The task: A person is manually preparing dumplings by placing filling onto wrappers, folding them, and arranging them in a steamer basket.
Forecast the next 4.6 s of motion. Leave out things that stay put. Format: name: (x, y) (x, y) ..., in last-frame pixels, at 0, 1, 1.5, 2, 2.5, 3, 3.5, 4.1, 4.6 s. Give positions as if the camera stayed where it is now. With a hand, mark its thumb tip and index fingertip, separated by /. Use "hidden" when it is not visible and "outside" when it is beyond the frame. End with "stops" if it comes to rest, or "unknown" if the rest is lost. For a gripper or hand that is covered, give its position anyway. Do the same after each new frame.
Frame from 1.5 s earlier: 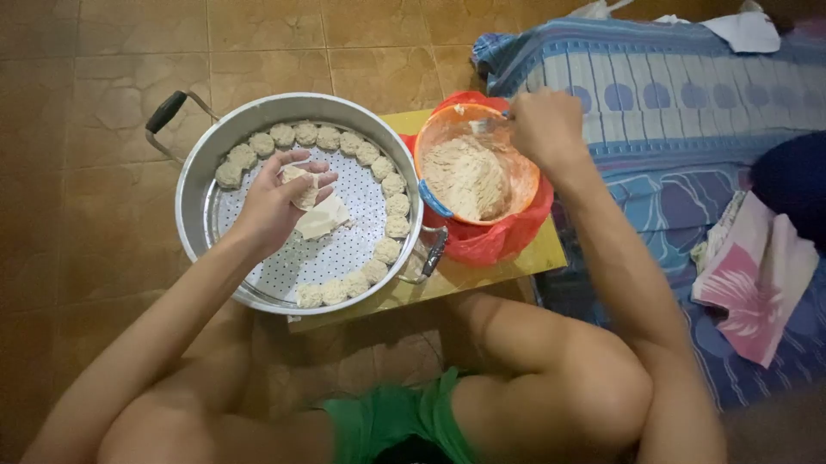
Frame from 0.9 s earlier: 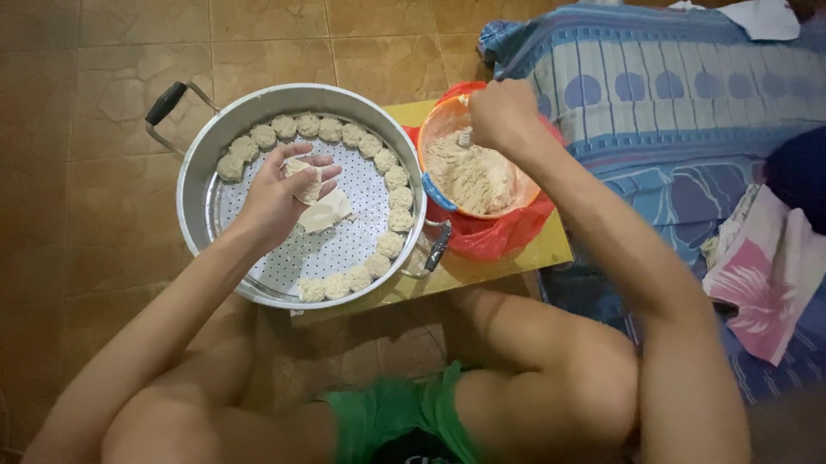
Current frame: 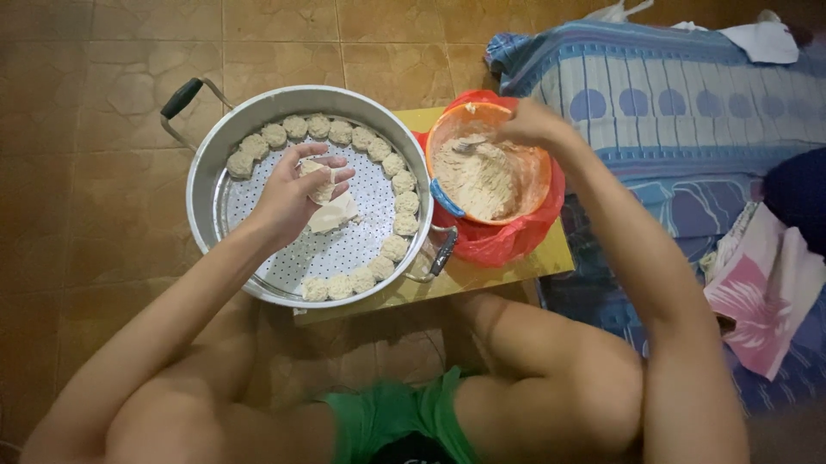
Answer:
metal fork: (480, 143) (382, 155) (380, 178) (388, 179) (395, 168) (396, 163) (398, 159) (381, 161) (376, 170)
dumpling with pale filling: (318, 180) (323, 178) (331, 196) (338, 202) (338, 198) (339, 190) (329, 182) (312, 170) (312, 178)
left hand: (327, 173)/(322, 147) (296, 138)/(330, 138) (330, 162)/(350, 142) (340, 178)/(353, 147) (337, 176)/(351, 138) (339, 174)/(352, 138) (323, 164)/(341, 134) (293, 134)/(334, 136) (304, 153)/(336, 127)
right hand: (495, 137)/(508, 140) (429, 168)/(407, 159) (418, 185)/(393, 178) (427, 185)/(401, 179) (442, 159)/(415, 166) (442, 153)/(420, 156) (439, 157)/(421, 157) (432, 165)/(406, 162) (426, 177)/(394, 168)

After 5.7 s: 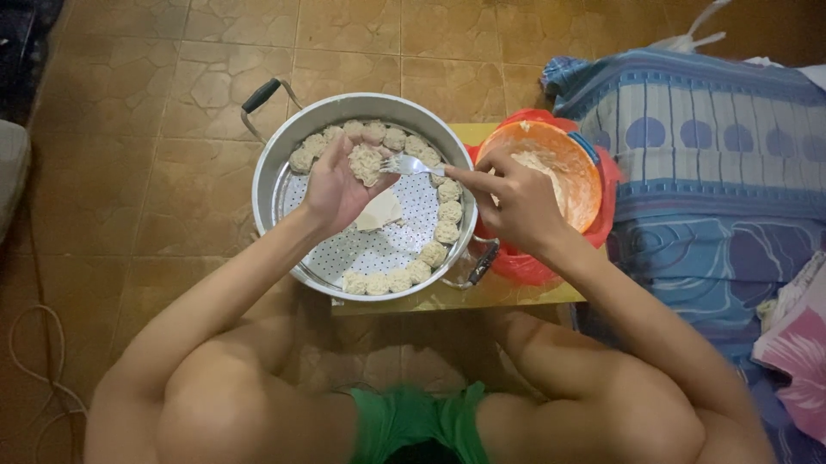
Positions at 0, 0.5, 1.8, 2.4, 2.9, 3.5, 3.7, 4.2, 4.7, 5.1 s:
metal fork: (432, 169) (423, 177) (527, 161) (528, 167) (525, 169) (532, 163) (521, 145) (412, 172) (424, 170) (430, 166)
dumpling with pale filling: (366, 164) (365, 165) (368, 177) (371, 180) (372, 180) (370, 178) (370, 176) (374, 173) (378, 167) (376, 164)
left hand: (340, 131)/(376, 137) (342, 127)/(372, 147) (369, 147)/(374, 139) (368, 149)/(375, 143) (369, 148)/(379, 145) (366, 146)/(378, 143) (354, 135)/(382, 139) (362, 138)/(386, 134) (380, 162)/(390, 133) (377, 160)/(387, 129)
right hand: (475, 183)/(449, 172) (465, 195)/(439, 179) (535, 164)/(542, 164) (543, 169)/(546, 173) (538, 173)/(539, 169) (539, 163)/(544, 162) (546, 156)/(543, 148) (459, 190)/(430, 177) (471, 183)/(440, 171) (480, 174)/(449, 167)

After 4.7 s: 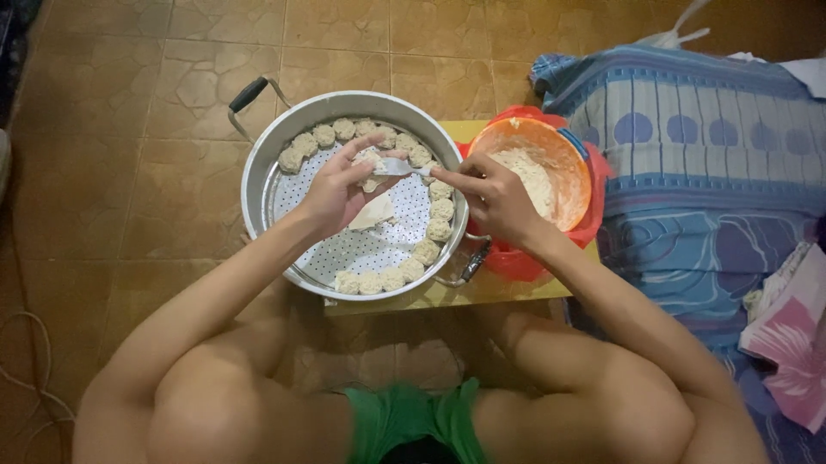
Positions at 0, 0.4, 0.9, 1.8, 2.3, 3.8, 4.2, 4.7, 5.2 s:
metal fork: (416, 170) (422, 166) (447, 131) (406, 187) (415, 189) (419, 185) (420, 175) (419, 185) (416, 179)
dumpling with pale filling: (369, 168) (368, 165) (358, 159) (356, 190) (360, 197) (364, 205) (362, 202) (363, 199) (366, 195)
left hand: (372, 163)/(381, 133) (369, 160)/(378, 129) (355, 152)/(363, 120) (336, 134)/(374, 180) (341, 135)/(377, 194) (348, 136)/(393, 204) (345, 136)/(387, 197) (345, 136)/(383, 196) (344, 135)/(389, 192)
right hand: (463, 182)/(432, 171) (472, 174)/(440, 167) (493, 155)/(467, 138) (455, 197)/(424, 192) (470, 188)/(429, 191) (476, 183)/(436, 186) (479, 181)/(436, 179) (476, 188)/(436, 188) (471, 192)/(430, 184)

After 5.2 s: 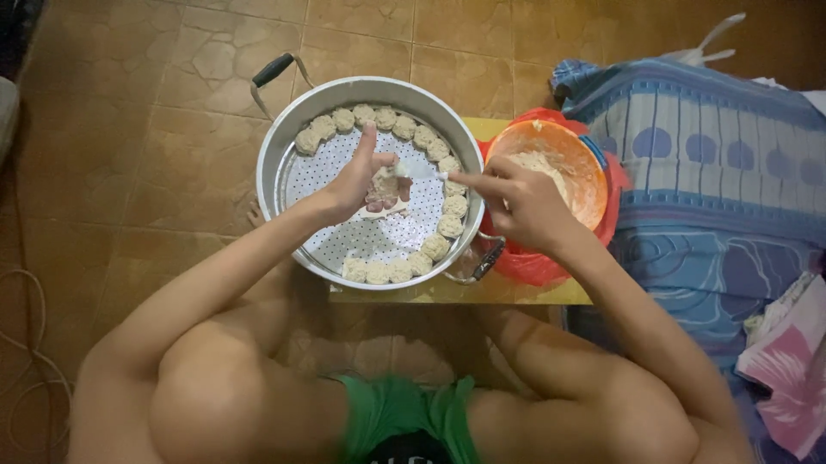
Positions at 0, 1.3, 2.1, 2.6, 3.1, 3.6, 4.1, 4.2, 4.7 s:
dumpling with pale filling: (383, 184) (380, 154) (370, 152) (374, 154) (375, 156) (375, 157) (387, 154) (387, 157) (379, 153)
left hand: (367, 121)/(406, 183) (359, 111)/(399, 128) (355, 109)/(389, 133) (356, 109)/(394, 135) (358, 111)/(397, 139) (356, 112)/(398, 137) (369, 121)/(405, 129) (371, 121)/(403, 133) (356, 117)/(389, 129)
right hand: (490, 190)/(450, 178) (492, 180)/(454, 167) (473, 192)/(438, 177) (476, 190)/(444, 170) (470, 198)/(438, 178) (469, 198)/(440, 178) (487, 185)/(452, 166) (487, 184)/(451, 169) (476, 192)/(446, 171)

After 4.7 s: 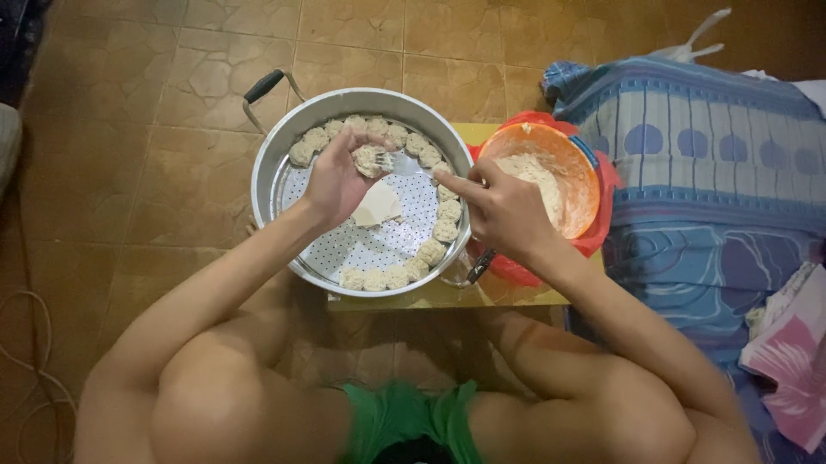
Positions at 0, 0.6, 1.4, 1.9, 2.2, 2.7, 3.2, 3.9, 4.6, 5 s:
metal fork: (423, 169) (430, 165) (537, 172) (529, 173) (527, 170) (530, 175) (536, 173) (525, 166) (527, 171) (539, 163)
dumpling with pale filling: (372, 160) (368, 158) (362, 180) (369, 180) stops
left hand: (347, 125)/(381, 136) (347, 124)/(374, 126) (367, 147)/(376, 148) (374, 152)/(384, 150) (374, 153)/(384, 150) (381, 157)/(391, 149) (380, 158)/(390, 150) (379, 156)/(387, 148) (378, 156)/(385, 147) (373, 156)/(381, 144)
right hand: (468, 195)/(437, 175) (477, 186)/(443, 170) (555, 173)/(560, 169) (537, 167)/(539, 164) (535, 172)/(546, 169) (546, 172)/(542, 174) (550, 170)/(570, 183) (543, 174)/(543, 178) (545, 175)/(537, 173) (556, 172)/(552, 181)

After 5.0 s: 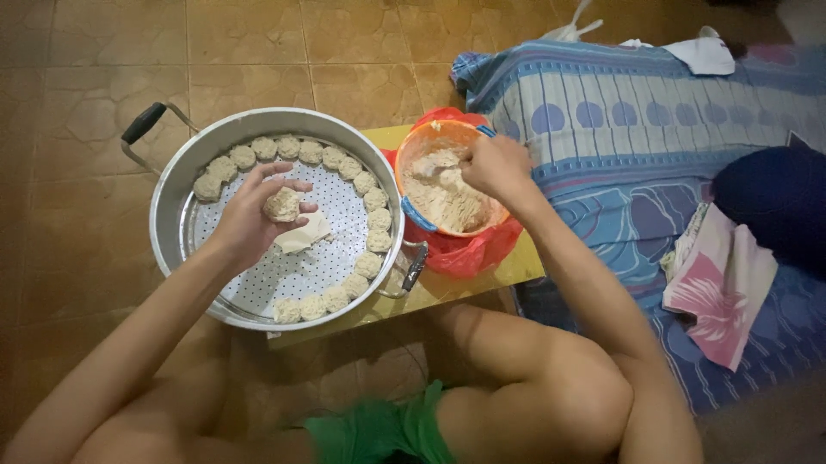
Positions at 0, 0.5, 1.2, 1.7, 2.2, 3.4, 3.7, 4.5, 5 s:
metal fork: (454, 159) (451, 163) (344, 174) (338, 195) (343, 192) (351, 176) (348, 185) (342, 197) (345, 189)
dumpling with pale filling: (283, 204) (282, 203) (292, 204) (294, 200) (294, 192) (287, 193) (285, 200) (285, 213) (288, 214)
left hand: (280, 178)/(289, 164) (278, 177)/(288, 164) (260, 157)/(301, 158) (292, 179)/(299, 152) (287, 181)/(290, 147) (276, 182)/(283, 145) (272, 183)/(296, 154) (242, 155)/(304, 204) (247, 159)/(306, 206)
right hand: (471, 164)/(470, 173) (458, 169)/(459, 170) (391, 182)/(373, 175) (379, 210)/(352, 198) (387, 207)/(353, 194) (408, 189)/(370, 175) (405, 191)/(368, 187) (402, 194)/(359, 195) (409, 186)/(362, 188)

